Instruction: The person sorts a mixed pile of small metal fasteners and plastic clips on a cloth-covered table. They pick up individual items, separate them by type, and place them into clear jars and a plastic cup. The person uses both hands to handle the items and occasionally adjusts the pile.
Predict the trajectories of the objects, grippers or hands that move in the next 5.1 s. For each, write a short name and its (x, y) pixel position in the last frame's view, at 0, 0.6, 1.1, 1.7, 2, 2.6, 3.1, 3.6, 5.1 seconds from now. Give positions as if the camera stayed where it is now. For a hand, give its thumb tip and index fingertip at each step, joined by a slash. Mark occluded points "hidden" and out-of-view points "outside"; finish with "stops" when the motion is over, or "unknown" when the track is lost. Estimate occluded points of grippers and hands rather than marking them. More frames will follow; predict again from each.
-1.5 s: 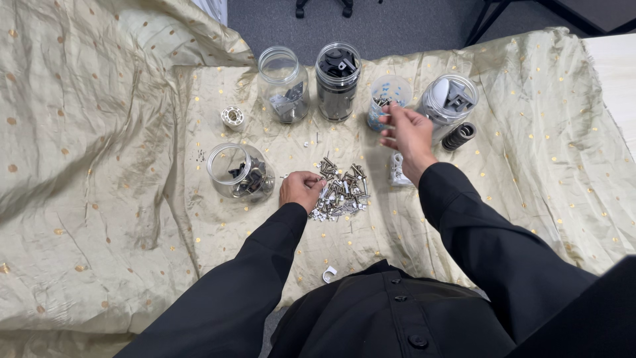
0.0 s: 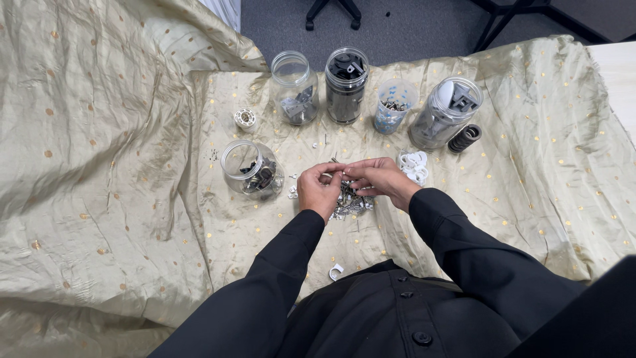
left hand: (339, 173)/(344, 168) (342, 170)/(340, 171) (330, 164)/(335, 181) (341, 203)/(327, 193) (342, 201)/(330, 195) (337, 199)/(324, 189) (331, 217)/(322, 197) (327, 198)/(322, 194) (317, 188)/(299, 169)
right hand: (350, 171)/(346, 173) (350, 167)/(346, 169) (344, 178)/(340, 173) (398, 110)/(398, 107) (399, 96)/(403, 88) (361, 204)/(372, 173) (359, 202)/(365, 179) (374, 238)/(368, 234) (363, 189)/(358, 185)

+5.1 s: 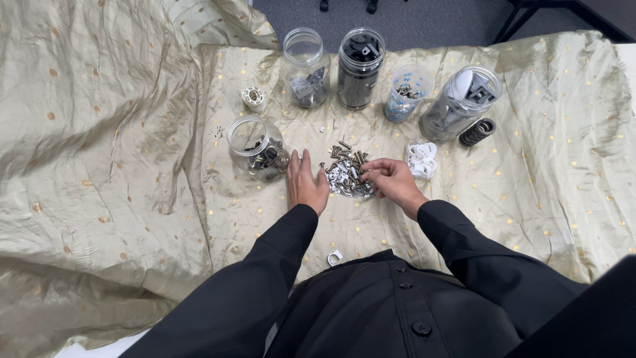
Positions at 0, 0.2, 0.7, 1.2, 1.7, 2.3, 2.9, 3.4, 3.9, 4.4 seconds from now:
pile of metal fasteners and white clips: (349, 173) (349, 173) (358, 158) (356, 155) (350, 159) (348, 173) stops
dark metal screw: hidden hidden hidden hidden hidden hidden hidden (354, 159) (359, 157) (362, 139)
left hand: (322, 171)/(304, 151) (336, 162)/(311, 144) (346, 135)/(336, 117) (347, 126)/(344, 108) (319, 150)/(318, 124) (330, 176)/(320, 150) (340, 177)/(333, 161) (347, 183)/(332, 160) (347, 194)/(331, 160) (347, 192)/(332, 162)
right hand: (368, 174)/(363, 170) (369, 164)/(366, 157) (380, 156)/(376, 146) (362, 145)/(355, 119) (360, 149)/(348, 138) (374, 167)/(367, 149) (353, 167)/(360, 147) (356, 165)/(358, 158) (362, 161)/(358, 150) (362, 130)/(364, 139)

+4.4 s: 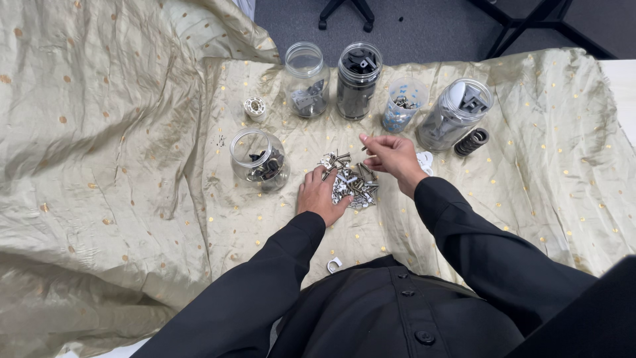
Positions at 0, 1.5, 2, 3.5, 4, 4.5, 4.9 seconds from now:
long metal bolt: hidden (365, 167) (363, 169) (352, 168) (353, 166) (361, 155) (374, 154)
left hand: (350, 200)/(334, 170) (348, 205)/(333, 168) (350, 203)/(334, 168) (351, 170)/(353, 168) (350, 166)/(351, 162) (336, 165)/(337, 164) (351, 204)/(320, 164)
right hand: (365, 139)/(366, 148) (370, 175)/(373, 162) (368, 173)/(371, 169) (355, 164)/(356, 167) (358, 163)/(359, 172) (370, 151)/(366, 165) (381, 148)/(371, 147)

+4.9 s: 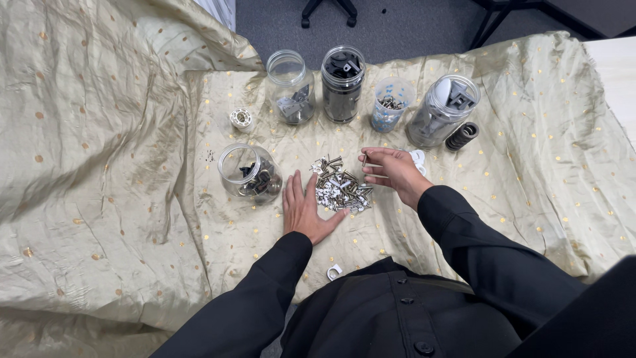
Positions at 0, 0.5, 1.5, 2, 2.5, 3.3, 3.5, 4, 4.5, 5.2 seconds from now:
long metal bolt: (365, 159) (365, 158) (389, 95) hidden hidden hidden hidden hidden hidden hidden
small metal screw: hidden hidden hidden hidden (364, 183) (364, 181) (364, 180) (356, 177) (344, 180) (348, 174)
left hand: (346, 212)/(311, 174) (348, 228)/(309, 178) (349, 235)/(309, 178) stops
right hand: (371, 153)/(362, 152) (368, 155)/(363, 152) (400, 91)/(393, 93) (366, 180)/(362, 162) (367, 188)/(367, 180) (365, 186)/(367, 175) (368, 184)/(367, 179) (358, 178)/(356, 174) (345, 179)/(345, 180) (351, 173)/(350, 167)

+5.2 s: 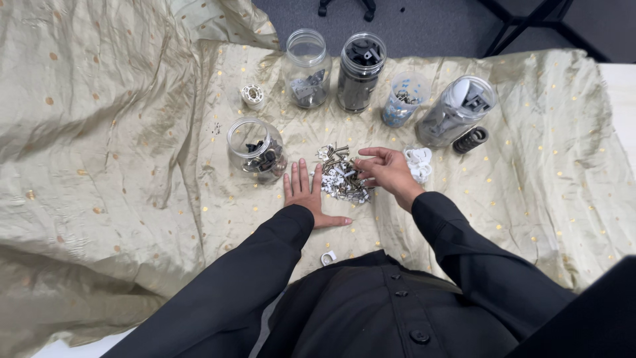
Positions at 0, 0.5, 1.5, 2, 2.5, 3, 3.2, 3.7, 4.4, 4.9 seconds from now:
small metal screw: (356, 163) (368, 142) (409, 93) hidden hidden hidden hidden hidden hidden hidden
metal bolt with washer: hidden hidden hidden hidden hidden (368, 180) (370, 168) (360, 164) (353, 160) (352, 161)
left hand: (349, 224)/(315, 162) (350, 224)/(316, 162) (349, 225)/(317, 162) (349, 224)/(317, 162) (349, 207)/(317, 164) (342, 201)/(316, 174) (348, 192)/(328, 168) (365, 169)/(355, 161) (350, 162)/(351, 157) (350, 158)/(354, 167)
right hand: (359, 162)/(358, 156) (371, 140)/(368, 150) (418, 92)/(415, 93) (401, 113)/(394, 111) (365, 192)/(373, 179) (371, 183)/(371, 180) (379, 168)/(373, 159) (368, 166)/(365, 156) (363, 162)/(355, 161) (361, 162)/(354, 160)

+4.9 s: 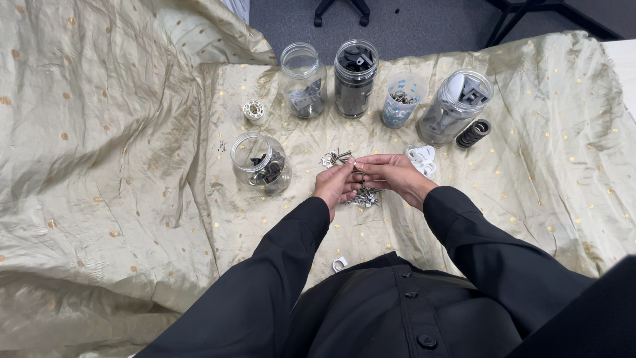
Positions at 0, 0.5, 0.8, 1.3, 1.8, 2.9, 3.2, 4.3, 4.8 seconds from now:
left hand: (353, 162)/(357, 170) (349, 160)/(351, 172) (352, 163)/(354, 172) (347, 159)/(356, 169) (353, 160)/(353, 167) (354, 158)/(354, 167) (332, 164)/(334, 167) (345, 163)/(336, 158) (356, 161)/(348, 155)
right hand: (364, 166)/(356, 164) (358, 168)/(354, 165) (359, 172)/(357, 168) (359, 166)/(354, 168) (357, 172)/(358, 168) (359, 174)/(361, 167) (394, 138)/(388, 137) (367, 170)/(369, 159) (360, 165)/(366, 161)

